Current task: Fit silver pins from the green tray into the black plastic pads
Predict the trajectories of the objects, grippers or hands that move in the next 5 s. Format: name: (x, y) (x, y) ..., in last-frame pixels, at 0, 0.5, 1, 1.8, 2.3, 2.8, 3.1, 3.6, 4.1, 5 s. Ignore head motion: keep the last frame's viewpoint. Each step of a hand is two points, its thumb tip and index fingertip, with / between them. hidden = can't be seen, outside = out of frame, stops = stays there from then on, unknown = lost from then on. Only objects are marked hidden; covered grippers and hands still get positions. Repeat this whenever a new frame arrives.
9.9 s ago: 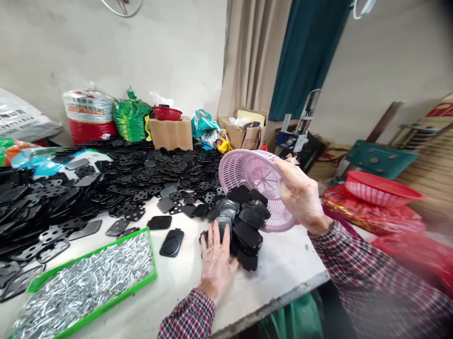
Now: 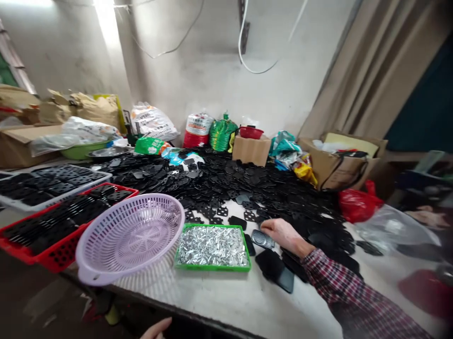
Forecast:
black plastic pad: (237, 223) (237, 221) (239, 217) (221, 267) (210, 287) (205, 285) (199, 284) (209, 286) (202, 282) (215, 282)
right hand: (263, 228)/(260, 234) (238, 224)/(239, 220) (246, 221)/(240, 217) (228, 288)/(222, 271) (266, 270)/(259, 259) (264, 247)/(258, 246) (281, 248)/(275, 250) (223, 250)/(225, 253) (213, 255)/(214, 260) (221, 257)/(217, 250)

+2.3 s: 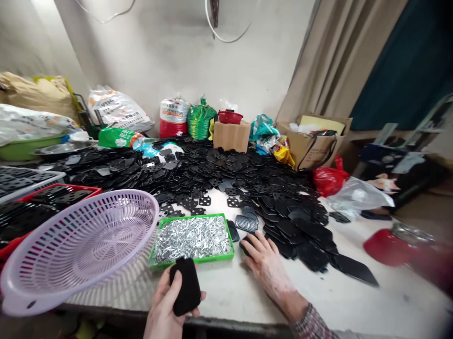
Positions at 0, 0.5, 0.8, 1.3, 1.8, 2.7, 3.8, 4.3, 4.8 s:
black plastic pad: (185, 286) (179, 286) (172, 285) (185, 285) (174, 284) (188, 281) hidden (182, 275) hidden
perforated black plastic plate: (234, 202) (234, 202) (234, 202) (234, 202) (234, 202) (234, 202) (232, 200) (230, 197) (190, 259)
left hand: (187, 270)/(181, 264) (180, 271)/(179, 267) (173, 270)/(174, 269) (183, 269)/(182, 265) (173, 271)/(180, 267) (188, 265)/(194, 258) unknown
right hand: (249, 253)/(242, 244) (246, 231)/(240, 231) (262, 230)/(257, 232) (203, 241)/(206, 243) (193, 248)/(194, 253) (196, 251)/(193, 244) (226, 205)/(233, 203) (228, 195)/(228, 193) (207, 255)/(199, 238)

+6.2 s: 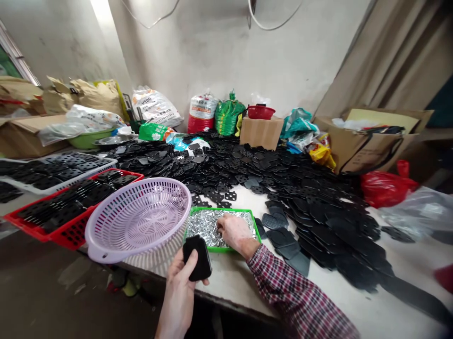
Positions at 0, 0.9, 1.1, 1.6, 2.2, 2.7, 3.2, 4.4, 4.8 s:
black plastic pad: (197, 258) (222, 257) (225, 257) (235, 262) (237, 262) (235, 261) (229, 270) (203, 257) (219, 255)
perforated black plastic plate: (196, 256) (221, 255) (225, 255) (234, 260) (236, 260) (234, 259) (226, 268) (202, 256) (218, 254)
silver pin: (217, 229) (232, 234) (234, 236) (241, 242) (240, 243) (239, 244) (225, 242) hidden hidden
silver pin: hidden hidden hidden hidden hidden hidden hidden (221, 228) (232, 241)
left hand: (198, 250)/(199, 245) (224, 247)/(226, 242) (228, 249)/(230, 242) (236, 254)/(235, 244) (237, 255)/(233, 244) (238, 258)/(232, 245) unknown
right hand: (221, 229)/(219, 233) (234, 237)/(234, 231) (237, 234)/(237, 234) (243, 236)/(245, 243) (243, 238)/(246, 247) (242, 240)/(242, 248) (233, 248)/(224, 241) (225, 229)/(220, 230) (237, 236)/(235, 239)

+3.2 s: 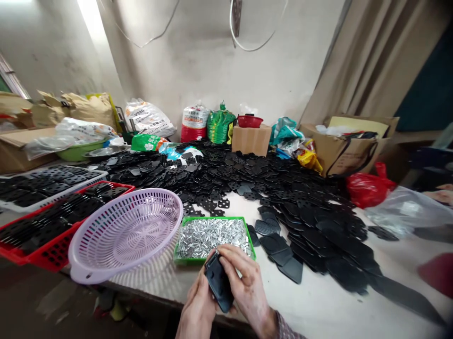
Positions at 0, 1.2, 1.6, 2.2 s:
black plastic pad: (219, 282) (194, 270) (209, 267) (213, 260)
perforated black plastic plate: (216, 280) (193, 268) (209, 265) (212, 259)
silver pin: hidden (212, 238) (221, 251) (226, 251)
right hand: (224, 258)/(214, 251) (216, 238)/(211, 240) (226, 245)/(225, 248) (229, 253)/(224, 239)

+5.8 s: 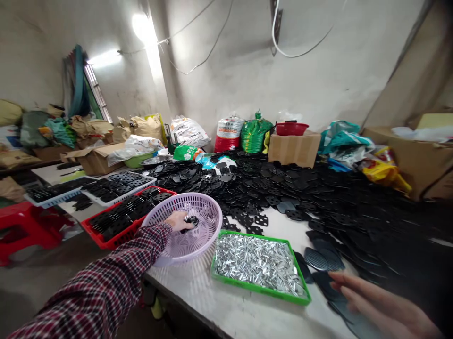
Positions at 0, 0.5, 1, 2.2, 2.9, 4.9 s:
black plastic pad: (302, 267) (302, 267) (302, 267) (299, 262) (313, 268) hidden
left hand: (191, 223)/(191, 217) (194, 223)/(194, 216) (195, 222)/(194, 216) (213, 251)/(217, 240) (272, 309)/(271, 295) unknown

